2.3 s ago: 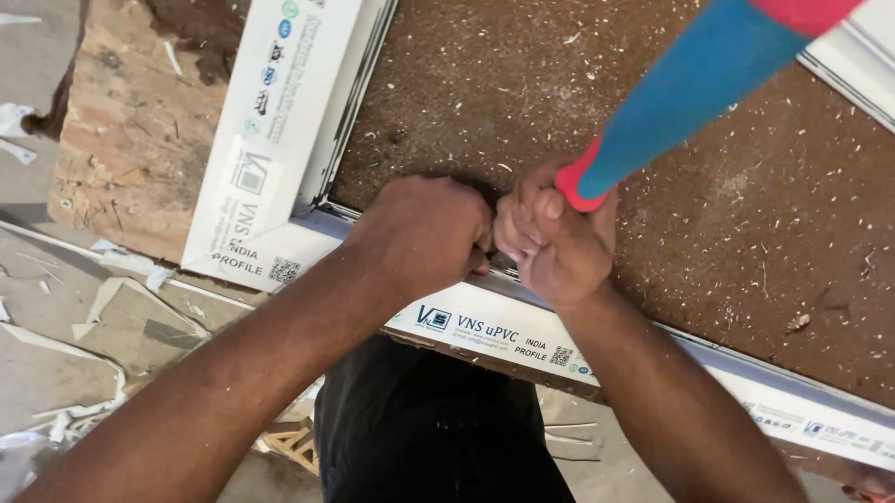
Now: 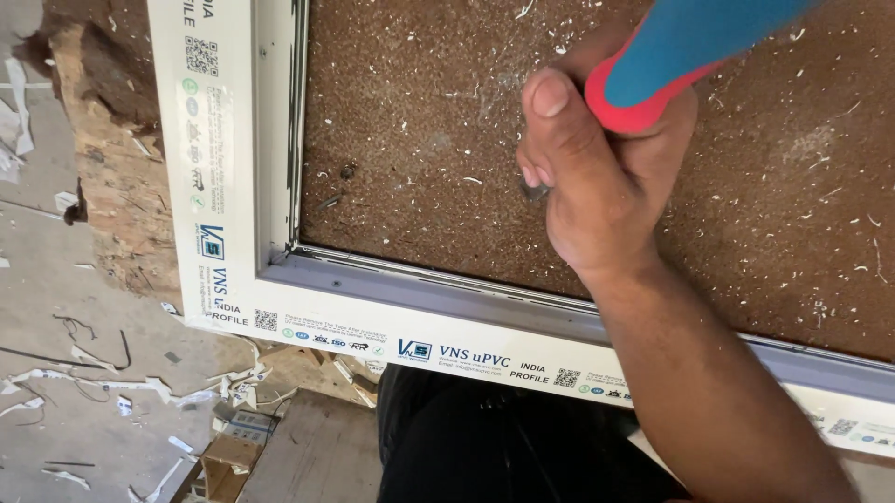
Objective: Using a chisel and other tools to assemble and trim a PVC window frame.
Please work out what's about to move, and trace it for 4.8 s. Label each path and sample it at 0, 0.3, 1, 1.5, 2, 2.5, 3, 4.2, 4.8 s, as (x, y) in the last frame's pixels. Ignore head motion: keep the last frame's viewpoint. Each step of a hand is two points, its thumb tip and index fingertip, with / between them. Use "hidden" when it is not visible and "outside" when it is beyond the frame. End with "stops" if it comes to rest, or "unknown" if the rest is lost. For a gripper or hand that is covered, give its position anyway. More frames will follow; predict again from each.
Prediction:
chisel with blue and red handle: (643, 77) (635, 105) (699, 96) (683, 109) (638, 99) (622, 179) (401, 222) (439, 271) (266, 184)
right hand: (552, 89)/(556, 113) (539, 146)/(536, 160) (574, 127)/(580, 157) (542, 141)/(558, 160) (512, 132)/(526, 166) (531, 247)/(518, 244) (358, 294)/(380, 305) (379, 336)/(437, 307) (225, 257)/(293, 240)

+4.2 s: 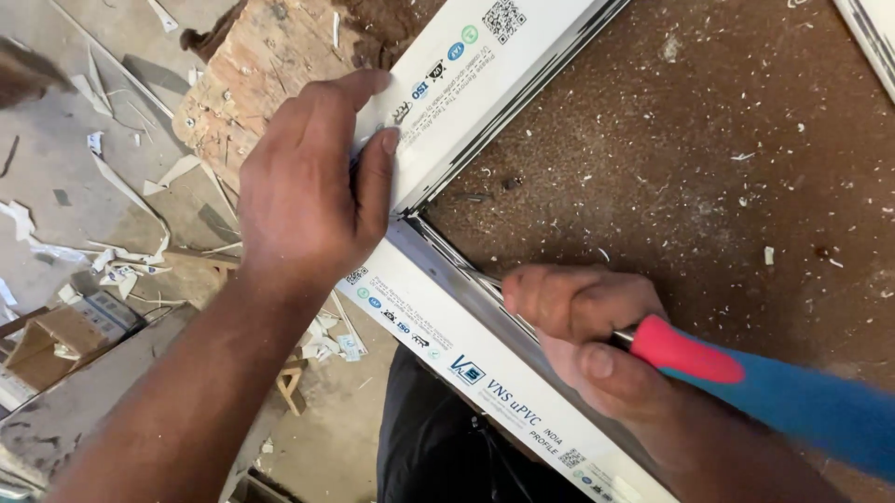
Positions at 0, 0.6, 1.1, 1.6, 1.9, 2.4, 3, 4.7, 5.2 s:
chisel with blue and red handle: (678, 352) (601, 175) (630, 208) (747, 316) (780, 323) (698, 233) outside hidden (784, 277)
left hand: (381, 131)/(372, 87) (377, 126)/(360, 79) (369, 121)/(356, 74) (369, 112)/(352, 68) (368, 115)/(353, 72) (366, 113)/(347, 72) (342, 127)/(349, 93) (354, 163)/(344, 205) (417, 143)/(388, 104)
right hand: (601, 372)/(598, 363) (505, 200)/(532, 220) (516, 211)/(548, 231) (637, 326)/(650, 335) (668, 340)/(690, 352) (587, 251)/(612, 270) outside/(794, 501) unknown

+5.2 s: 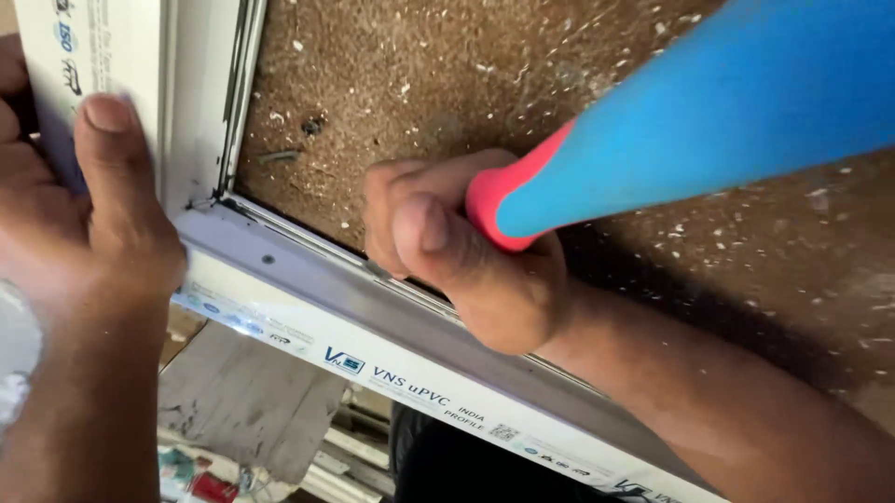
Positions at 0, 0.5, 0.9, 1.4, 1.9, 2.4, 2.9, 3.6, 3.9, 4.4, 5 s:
chisel with blue and red handle: (524, 198) (559, 242) (698, 323) (846, 454) outside (659, 295) outside (646, 276) (801, 410) (577, 295) outside
left hand: (123, 136)/(92, 96) (195, 113)/(58, 36) (180, 112)/(43, 18) (141, 108)/(87, 58) (151, 90)/(136, 87) (115, 146)/outside (150, 139)/(48, 94) (131, 141)/outside (124, 153)/outside (271, 251)/(254, 217) (279, 255)/(251, 240)
right hand: (423, 234)/(448, 288) (427, 245)/(448, 286) (580, 293)/(582, 345) (762, 421)/(719, 438) (773, 431)/(783, 467) (560, 286)/(563, 330) (848, 442)/(804, 463) (528, 274)/(545, 323) (680, 376)/(675, 412) (433, 285)/(459, 315) outside/(604, 471)

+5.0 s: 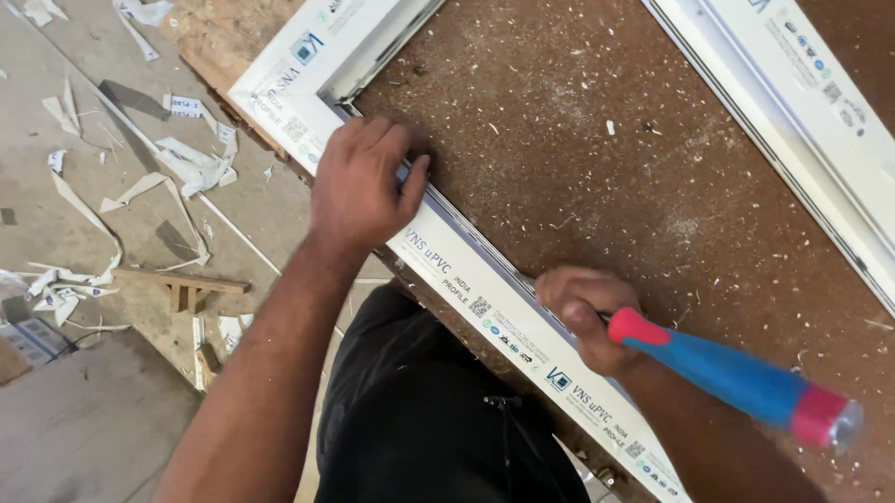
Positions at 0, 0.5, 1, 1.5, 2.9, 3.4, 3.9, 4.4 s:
chisel with blue and red handle: (646, 337) (790, 498) outside outside (676, 374) (689, 377) (711, 284) (707, 290)
left hand: (421, 165)/(413, 150) (436, 149)/(428, 144) (520, 209)/(513, 195) (570, 304)/(572, 297) (561, 365)/(630, 318) (559, 398)/(638, 318) (605, 358)/(629, 301) (595, 345)/(601, 314)
right hand: (570, 314)/(572, 328) (695, 452)/(711, 467) (812, 502)/outside (749, 469)/(706, 459) (632, 368)/(638, 360) (625, 354)/(626, 345) (622, 319)/(632, 310) (623, 312)/(632, 306)

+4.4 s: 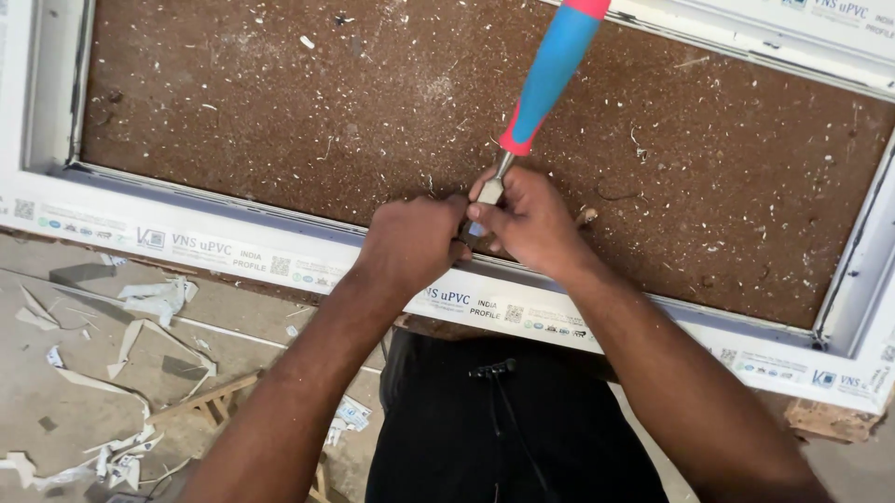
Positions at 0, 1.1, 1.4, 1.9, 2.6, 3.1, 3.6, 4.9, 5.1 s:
chisel with blue and red handle: (523, 130) (462, 249) (460, 245) (468, 206) (509, 111) (610, 150) (492, 180) (310, 229) (319, 236)
left hand: (464, 253)/(452, 222) (427, 258)/(423, 234) (432, 262)/(426, 241) (443, 256)/(442, 236) (437, 244)/(430, 234) (394, 285)/(392, 297) (294, 303)/(275, 285) (148, 220)/(124, 197) (138, 236)/(68, 218)
right hand: (469, 206)/(473, 195) (446, 259)/(446, 251) (446, 261)/(445, 250) (442, 252)/(445, 241) (453, 193)/(457, 184) (502, 217)/(506, 204) (425, 236)/(423, 229) (247, 240)/(232, 235) (251, 248)/(233, 237)

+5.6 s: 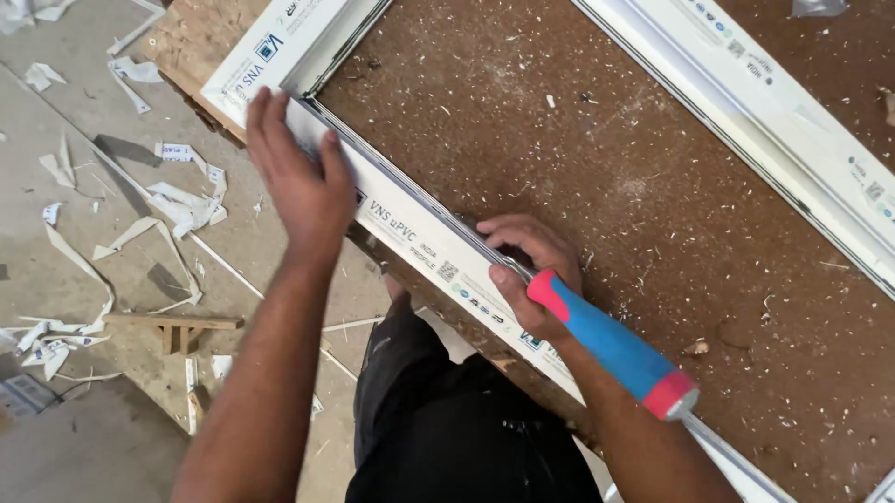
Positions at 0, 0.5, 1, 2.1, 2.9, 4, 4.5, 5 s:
chisel with blue and red handle: (557, 299) (428, 208) (412, 202) (407, 199) (409, 200) (368, 176) (432, 213) (384, 126)
left hand: (322, 135)/(276, 91) (331, 78)/(306, 42) (321, 75)/(306, 38) (333, 71)/(319, 39) (369, 43)/(334, 35) (370, 74)/(338, 31) stops
right hand: (488, 268)/(485, 240) (366, 205)/(366, 165) (363, 200)/(362, 166) (373, 183)/(390, 199) (374, 189)/(385, 190) (326, 180)/(352, 171) (388, 213)/(411, 211) (335, 138)/(371, 155)

